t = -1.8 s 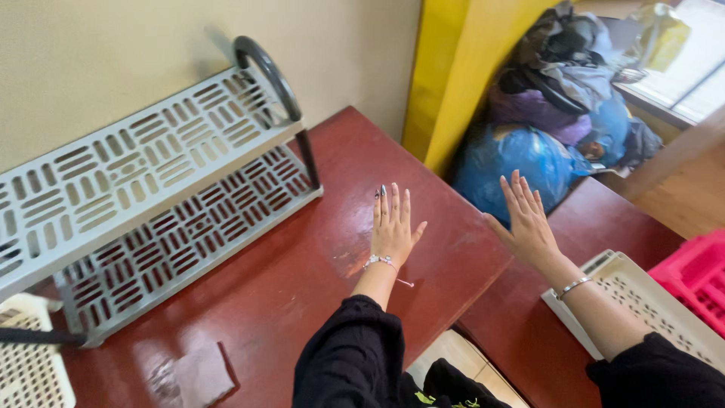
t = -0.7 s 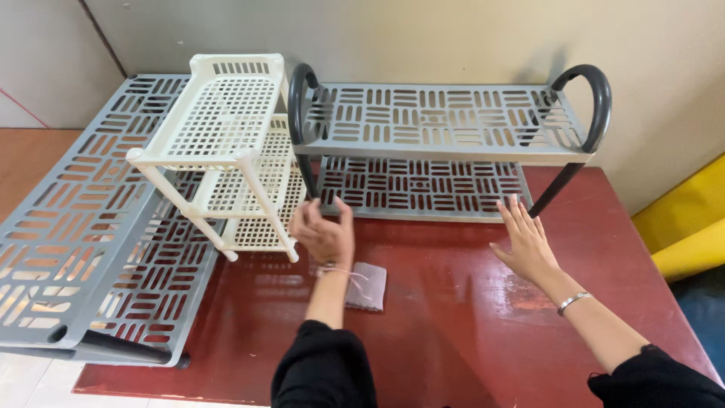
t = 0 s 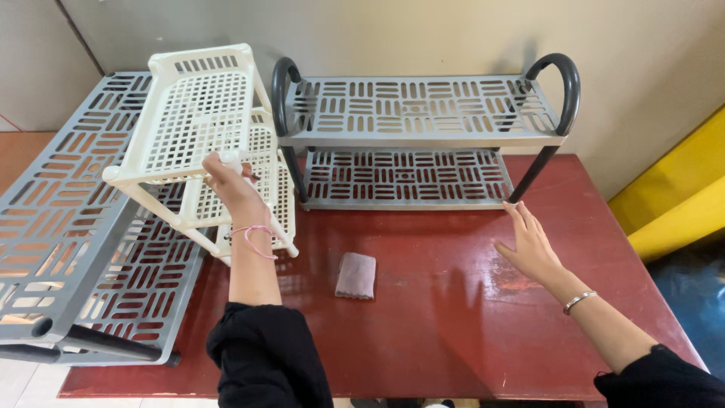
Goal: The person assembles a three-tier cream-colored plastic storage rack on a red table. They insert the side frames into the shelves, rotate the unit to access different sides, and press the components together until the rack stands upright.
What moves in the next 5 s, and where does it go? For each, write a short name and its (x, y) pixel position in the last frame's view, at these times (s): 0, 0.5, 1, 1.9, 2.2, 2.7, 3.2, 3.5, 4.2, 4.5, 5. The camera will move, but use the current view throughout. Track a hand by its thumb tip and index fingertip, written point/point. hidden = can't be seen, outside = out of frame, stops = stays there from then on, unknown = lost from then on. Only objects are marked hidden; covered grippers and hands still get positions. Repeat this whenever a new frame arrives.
cream three-tier plastic rack: (210, 153) (203, 172) (202, 215) (518, 250) (531, 251) (552, 235) (570, 232) (569, 222) stops
left hand: (211, 159)/(226, 155) (217, 210)/(236, 204) (264, 315)/(268, 297) (431, 256)/(442, 265) (455, 213)/(464, 230) (507, 244)/(503, 224) (515, 239)/(521, 230) (505, 226)/(514, 212) (503, 219)/(495, 202) (504, 216)/(492, 201) (519, 228)/(520, 232)
right hand: (495, 244)/(509, 203) (527, 282)/(539, 239) (529, 297)/(538, 255) (704, 253)/(706, 234) (703, 256)/(703, 251) (546, 275)/(545, 209) (584, 241)/(540, 204) (583, 233)/(546, 197) (589, 230)/(559, 194) (576, 230)/(550, 190) (527, 229)/(491, 174)

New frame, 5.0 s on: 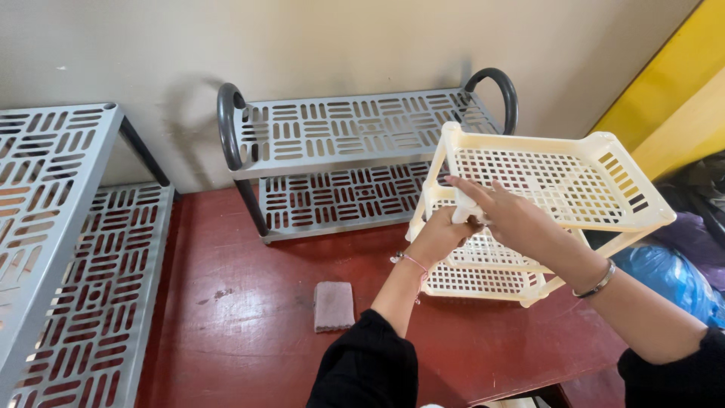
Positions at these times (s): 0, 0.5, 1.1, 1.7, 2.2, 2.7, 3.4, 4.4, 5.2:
cream three-tier plastic rack: (526, 215) (526, 217) (519, 221) (513, 224) (511, 215) (518, 216) (533, 223) (532, 237) (536, 238)
left hand: (480, 224)/(481, 228) (470, 214)/(464, 199) (590, 254)/(630, 202) (568, 231)/(583, 205) (556, 229)/(584, 207) (559, 226)/(588, 209) (578, 235)/(610, 220) (583, 246)/(610, 229) (568, 245)/(618, 248)
right hand: (490, 224)/(453, 175) (489, 225)/(465, 181) (608, 253)/(597, 233) (605, 234)/(592, 241) (592, 240)/(588, 245) (605, 243)/(587, 250) (623, 249)/(608, 253) (629, 262)/(617, 262) (612, 274)/(606, 274)

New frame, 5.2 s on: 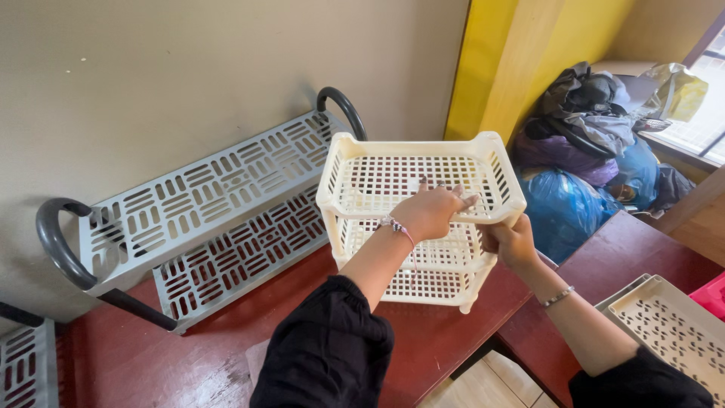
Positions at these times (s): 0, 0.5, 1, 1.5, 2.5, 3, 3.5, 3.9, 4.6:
cream three-tier plastic rack: (417, 218) (424, 216) (422, 203) (409, 209) (402, 220) (398, 221) (403, 217) (401, 217) (412, 216)
left hand: (440, 215)/(478, 200) (450, 212)/(483, 193) (530, 189)/(505, 160) (502, 165)/(467, 143) (494, 186)/(484, 187) (500, 189)/(486, 189) (497, 192)/(479, 193) (472, 213)/(455, 206) (455, 226)/(465, 200)
right hand: (486, 221)/(483, 223) (508, 251)/(494, 220) (494, 164)/(492, 159) (461, 171)/(453, 170) (454, 199)/(472, 175) (448, 202)/(452, 190) (452, 201)/(455, 189) (453, 204)/(449, 207) (461, 223)/(459, 232)

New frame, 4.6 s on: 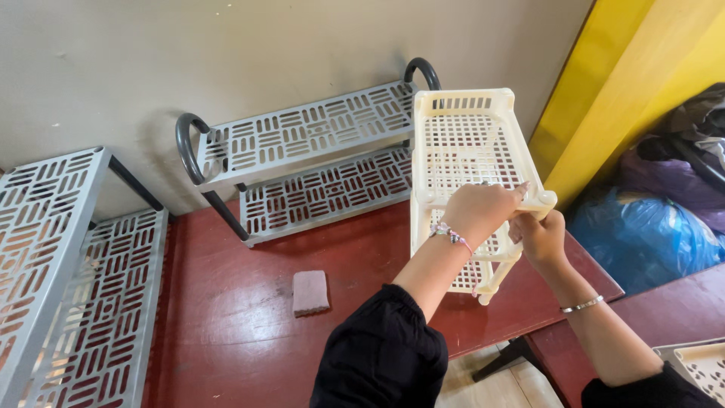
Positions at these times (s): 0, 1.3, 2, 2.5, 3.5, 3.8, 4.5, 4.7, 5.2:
cream three-tier plastic rack: (470, 190) (486, 192) (481, 194) (484, 190) (496, 189) (491, 188) (495, 183) (495, 185) (491, 187)
left hand: (509, 205)/(526, 184) (530, 225)/(506, 219) (521, 213)/(497, 207) (514, 216)/(495, 209) (506, 227)/(519, 199) (509, 214)/(498, 200) (526, 215)/(503, 201) (526, 214)/(503, 201) (513, 198)/(504, 199)
right hand: (519, 210)/(514, 219) (523, 228)/(514, 230) (503, 230)/(493, 217) (510, 212)/(506, 221) (507, 219)/(506, 219) (505, 219)/(501, 221) (521, 214)/(518, 219) (517, 214)/(513, 222) (507, 235)/(503, 224)

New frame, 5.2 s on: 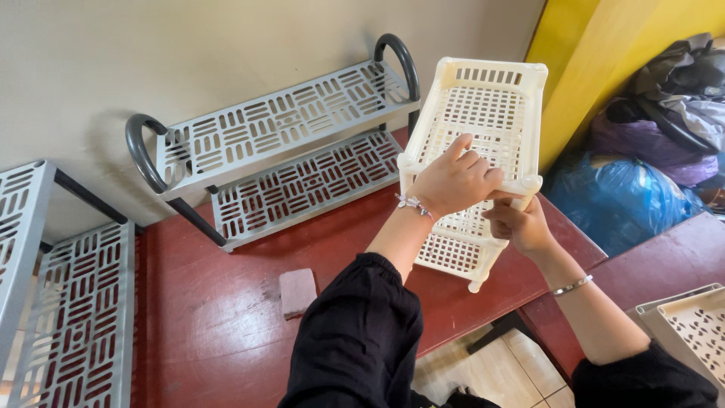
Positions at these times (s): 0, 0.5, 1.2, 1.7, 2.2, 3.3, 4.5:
cream three-tier plastic rack: (470, 167) (463, 168) (421, 163) (421, 171) (422, 162) (419, 167) (418, 176)
left hand: (494, 177)/(485, 179) (475, 191)/(455, 179) (379, 129)/(394, 120) (464, 145)/(476, 131) (465, 138)/(466, 121) (470, 129)/(453, 145) (464, 141)/(458, 149)
right hand: (490, 214)/(486, 204) (463, 200)/(463, 206) (488, 158)/(491, 144) (482, 164)/(486, 165) (486, 141)/(486, 153) (480, 164)/(492, 163) (477, 156)/(480, 168)

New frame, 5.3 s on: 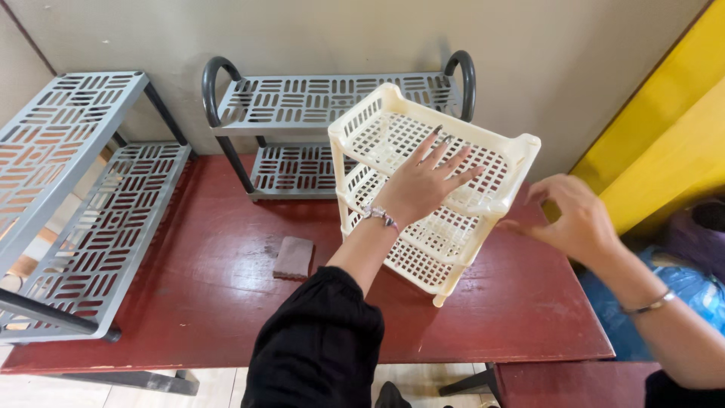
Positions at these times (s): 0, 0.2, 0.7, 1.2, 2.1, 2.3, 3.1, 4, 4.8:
cream three-tier plastic rack: (425, 190) (427, 187) (432, 190) (512, 190) (520, 190) (502, 184) (400, 225) (393, 232) (395, 233)
left hand: (450, 179)/(485, 163) (464, 235)/(456, 189) (504, 230)/(498, 227) (532, 243)/(530, 243) (523, 229)/(522, 232) (480, 228)/(485, 228) (353, 284)/(350, 282) (439, 258)/(416, 284) (440, 259)/(417, 282)
right hand: (510, 226)/(531, 196) (516, 210)/(504, 159) (498, 204)/(476, 185) (554, 236)/(530, 201) (541, 227)/(515, 192) (543, 241)/(592, 206) (478, 283)/(479, 253) (491, 261)/(498, 278) (504, 280)/(503, 283)

